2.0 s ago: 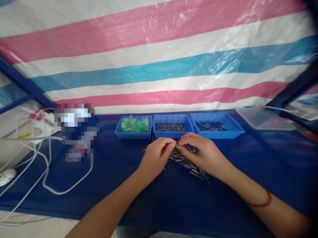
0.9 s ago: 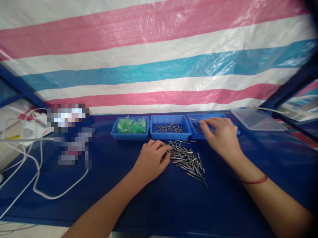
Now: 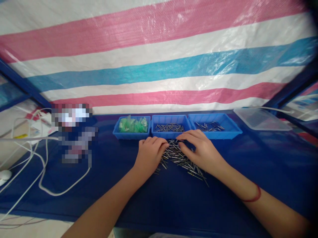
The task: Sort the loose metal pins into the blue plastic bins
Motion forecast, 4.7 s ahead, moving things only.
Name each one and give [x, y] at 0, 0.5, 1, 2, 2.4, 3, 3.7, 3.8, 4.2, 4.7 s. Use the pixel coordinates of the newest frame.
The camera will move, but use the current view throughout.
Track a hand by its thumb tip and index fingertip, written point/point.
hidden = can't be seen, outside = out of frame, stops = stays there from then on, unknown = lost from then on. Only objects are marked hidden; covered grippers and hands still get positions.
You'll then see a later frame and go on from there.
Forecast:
thin metal pin: hidden [173, 144] [182, 128] hidden hidden hidden hidden hidden hidden hidden
thin metal pin: hidden hidden hidden hidden hidden [171, 148] [174, 145] [174, 147] [170, 145] [202, 117]
left hand: [168, 146]/[167, 147] [174, 150]/[172, 148] [173, 148]/[172, 144] [172, 154]/[170, 153] [170, 157]/[169, 156] [171, 150]/[171, 150] [175, 152]/[175, 150] [176, 154]/[175, 152] [172, 148]/[170, 149] [167, 147]/[167, 149]
right hand: [180, 144]/[176, 142] [178, 145]/[176, 147] [192, 132]/[189, 134] [183, 144]/[178, 143] [176, 152]/[174, 152] [174, 151]/[173, 151] [177, 146]/[176, 147] [177, 147]/[175, 148] [178, 147]/[176, 148] [206, 122]/[206, 126]

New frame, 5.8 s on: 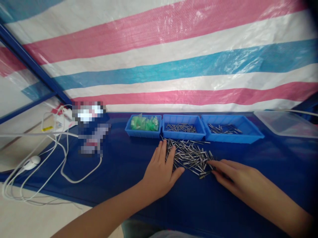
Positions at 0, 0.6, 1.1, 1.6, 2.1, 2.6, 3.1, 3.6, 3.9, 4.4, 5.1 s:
thin metal pin: hidden [209, 182] [209, 182] [209, 182] [209, 182] [209, 182] [209, 182] [209, 179] [210, 182] [211, 177] [187, 142]
left hand: [183, 170]/[175, 148] [203, 173]/[198, 149] [189, 153]/[189, 150] [192, 154]/[190, 154] [188, 151]/[188, 150] [184, 147]/[183, 142] [207, 183]/[207, 172] [206, 183]/[204, 179] [206, 181]/[203, 179] [207, 174]/[203, 172] [186, 147]/[188, 148]
right hand: [215, 172]/[207, 164] [220, 169]/[212, 163] [192, 149]/[187, 149] [188, 149]/[189, 150] [191, 147]/[189, 146] [196, 141]/[194, 143] [221, 125]/[226, 122] [205, 134]/[206, 132] [204, 136]/[203, 135] [205, 136]/[204, 135] [191, 144]/[192, 144]

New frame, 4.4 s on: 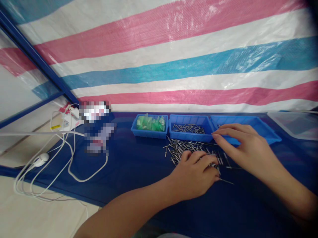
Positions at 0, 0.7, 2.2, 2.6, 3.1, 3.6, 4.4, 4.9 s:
thin metal pin: [225, 180] [198, 143] hidden hidden hidden hidden hidden hidden
thin metal pin: hidden hidden hidden hidden hidden [199, 147] [193, 146] [244, 121]
left hand: [219, 177]/[215, 174] [197, 148]/[198, 149] [199, 166]/[198, 162] [202, 164]/[198, 164] [201, 164]/[199, 162] [199, 153]/[199, 152] [198, 150]/[195, 148] [200, 166]/[199, 161]
right hand: [217, 137]/[215, 136] [203, 145]/[204, 146] [233, 128]/[234, 131] [211, 142]/[210, 142] [208, 146]/[206, 147] [201, 147]/[200, 150] [202, 150]/[199, 149] [248, 125]/[252, 127]

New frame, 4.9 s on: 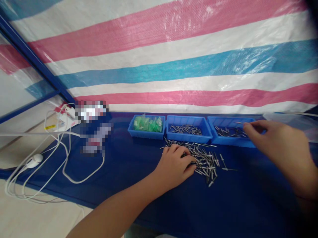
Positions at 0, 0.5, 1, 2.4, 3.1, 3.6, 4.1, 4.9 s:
thin metal pin: hidden hidden [194, 152] [194, 146] hidden hidden hidden hidden
left hand: [197, 167]/[196, 163] [198, 167]/[194, 164] [194, 156]/[192, 156] [191, 149]/[192, 149] [193, 164]/[192, 163] [192, 160]/[190, 160] [191, 151]/[191, 148] [189, 148]/[190, 148]
right hand: [244, 127]/[248, 129] [214, 137]/[217, 138] [198, 153]/[196, 154] [199, 150]/[198, 149] [237, 126]/[239, 123] [205, 145]/[203, 143] [195, 154]/[191, 154] [195, 153]/[192, 152]

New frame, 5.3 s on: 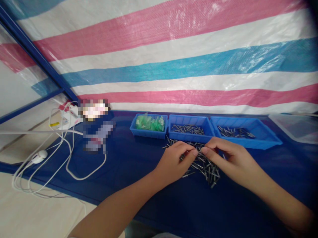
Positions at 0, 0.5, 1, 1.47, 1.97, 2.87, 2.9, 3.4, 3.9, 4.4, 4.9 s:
thin metal pin: [199, 151] [243, 125] hidden hidden hidden hidden hidden hidden hidden hidden hidden
thin metal pin: hidden hidden hidden hidden [193, 148] [209, 132] [216, 128] hidden hidden hidden hidden
left hand: [197, 153]/[198, 154] [196, 166]/[195, 159] [194, 163]/[192, 161] [191, 154]/[190, 154] [192, 148]/[191, 145] [192, 143]/[193, 140] [196, 143]/[196, 141] unknown
right hand: [204, 151]/[209, 157] [247, 126]/[250, 130] [241, 126]/[243, 128] [206, 147]/[201, 146] [196, 151]/[191, 152] [218, 136]/[216, 136] [222, 133]/[220, 133] [229, 128]/[230, 126] [208, 153]/[204, 149] [191, 163]/[188, 165] [198, 155]/[191, 155]

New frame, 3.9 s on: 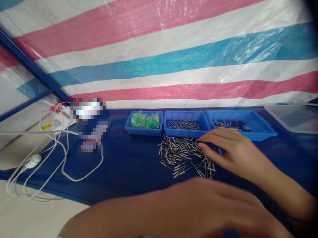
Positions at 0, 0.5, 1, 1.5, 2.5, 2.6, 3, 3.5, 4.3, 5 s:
thin metal pin: hidden hidden hidden hidden [190, 144] [190, 143] [188, 143] [189, 143] [204, 134] hidden
left hand: [245, 232]/[252, 235] [187, 149]/[186, 152] [181, 147]/[186, 142] [180, 146]/[186, 141] [191, 147]/[190, 146] [190, 146]/[190, 143] [187, 143]/[187, 140] [187, 145]/[188, 142] [190, 150]/[190, 143] [185, 155]/[183, 153]
right hand: [202, 149]/[199, 146] [186, 161]/[183, 162] [193, 152]/[186, 152] [187, 161]/[186, 160] [194, 147]/[191, 147] [192, 148]/[190, 149] [188, 150]/[186, 153] [187, 149]/[184, 151] [214, 132]/[214, 137] [226, 123]/[221, 123]

